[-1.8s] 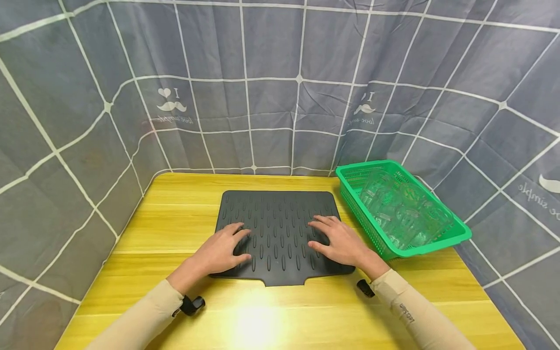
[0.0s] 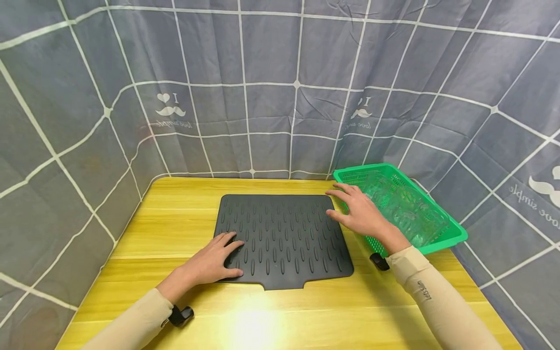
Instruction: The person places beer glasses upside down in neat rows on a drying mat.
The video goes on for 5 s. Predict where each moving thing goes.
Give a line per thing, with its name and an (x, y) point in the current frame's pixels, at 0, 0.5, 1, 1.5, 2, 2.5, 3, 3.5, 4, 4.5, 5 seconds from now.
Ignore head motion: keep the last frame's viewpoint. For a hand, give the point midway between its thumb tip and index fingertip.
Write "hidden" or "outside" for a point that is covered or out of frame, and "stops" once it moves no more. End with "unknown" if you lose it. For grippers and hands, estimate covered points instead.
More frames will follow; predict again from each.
clear ribbed beer glass: (372, 191) (372, 191) (372, 191) (372, 191) (372, 191) (372, 191) (372, 191) (369, 191) (369, 185) (368, 176) (365, 173)
right hand: (323, 203) (341, 181) (353, 168) (360, 165) (363, 172) (364, 177) (366, 180) (365, 178) (367, 172) (369, 163) (369, 159)

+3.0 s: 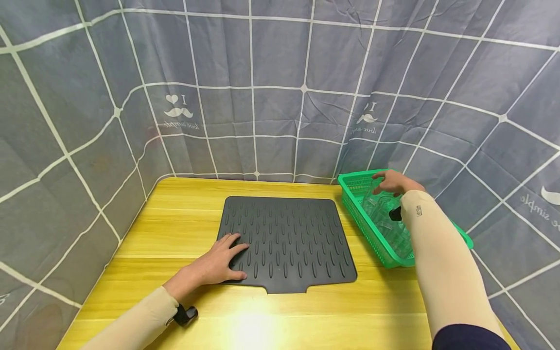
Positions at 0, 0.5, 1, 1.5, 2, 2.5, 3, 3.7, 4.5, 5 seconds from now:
clear ribbed beer glass: (374, 197) (375, 196) (375, 190) (374, 181) (371, 178) (364, 177) (349, 182) (335, 197) (317, 213) (309, 218)
right hand: (371, 185) (370, 183) (373, 176) (374, 168) (375, 164) (368, 162) (358, 170) (349, 185) (333, 202) (326, 208)

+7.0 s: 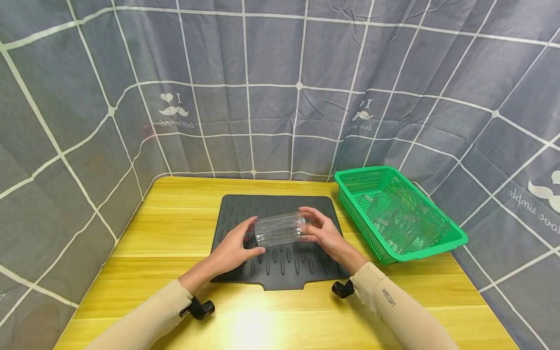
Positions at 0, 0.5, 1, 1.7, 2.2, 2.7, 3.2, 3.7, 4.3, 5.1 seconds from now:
clear ribbed beer glass: (280, 229) (277, 230) (276, 229) (269, 225) (260, 217) (251, 211) (244, 204) (238, 198) (234, 195) (236, 194)
left hand: (258, 233) (260, 231) (258, 228) (251, 221) (244, 212) (240, 204) (235, 195) (231, 187) (231, 182) (237, 181)
right hand: (297, 219) (294, 220) (293, 219) (292, 220) (298, 217) (305, 210) (315, 204) (328, 197) (342, 191) (354, 187)

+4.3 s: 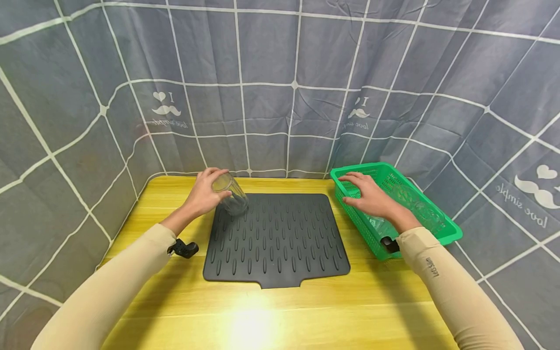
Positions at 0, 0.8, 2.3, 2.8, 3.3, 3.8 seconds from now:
right hand: (338, 189) (351, 185) (360, 199) stops

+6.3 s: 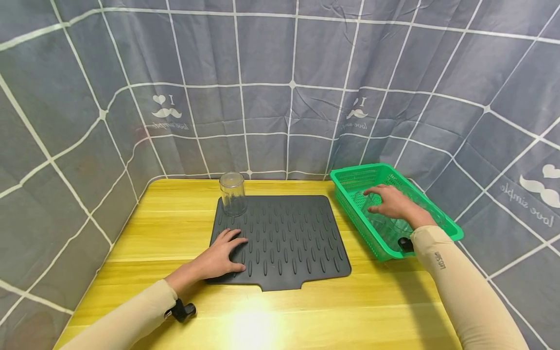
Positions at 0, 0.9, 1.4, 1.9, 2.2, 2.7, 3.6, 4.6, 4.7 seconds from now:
clear ribbed beer glass with handle: (373, 206) (368, 195) (367, 185) (359, 183) (351, 186) (340, 192) (322, 206) (311, 218) (310, 219)
right hand: (363, 202) (364, 183) (365, 172) (357, 172) (350, 174) (341, 180) (328, 191) (320, 203) (319, 204)

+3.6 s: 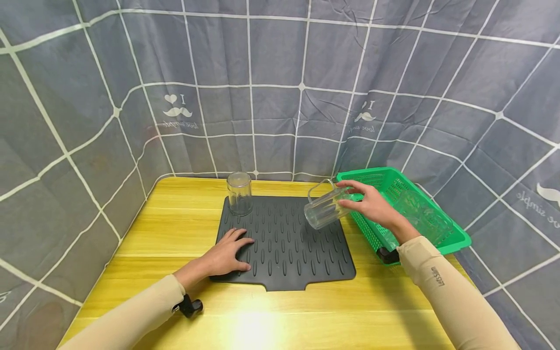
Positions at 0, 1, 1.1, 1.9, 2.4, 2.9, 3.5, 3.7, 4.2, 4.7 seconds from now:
clear ribbed beer glass with handle: (328, 208) (317, 219) (315, 220) (305, 227) (301, 229) (299, 229) (295, 230) (292, 230) stops
right hand: (334, 193) (326, 205) (325, 206) (314, 213) (310, 215) (309, 217) (304, 218) stops

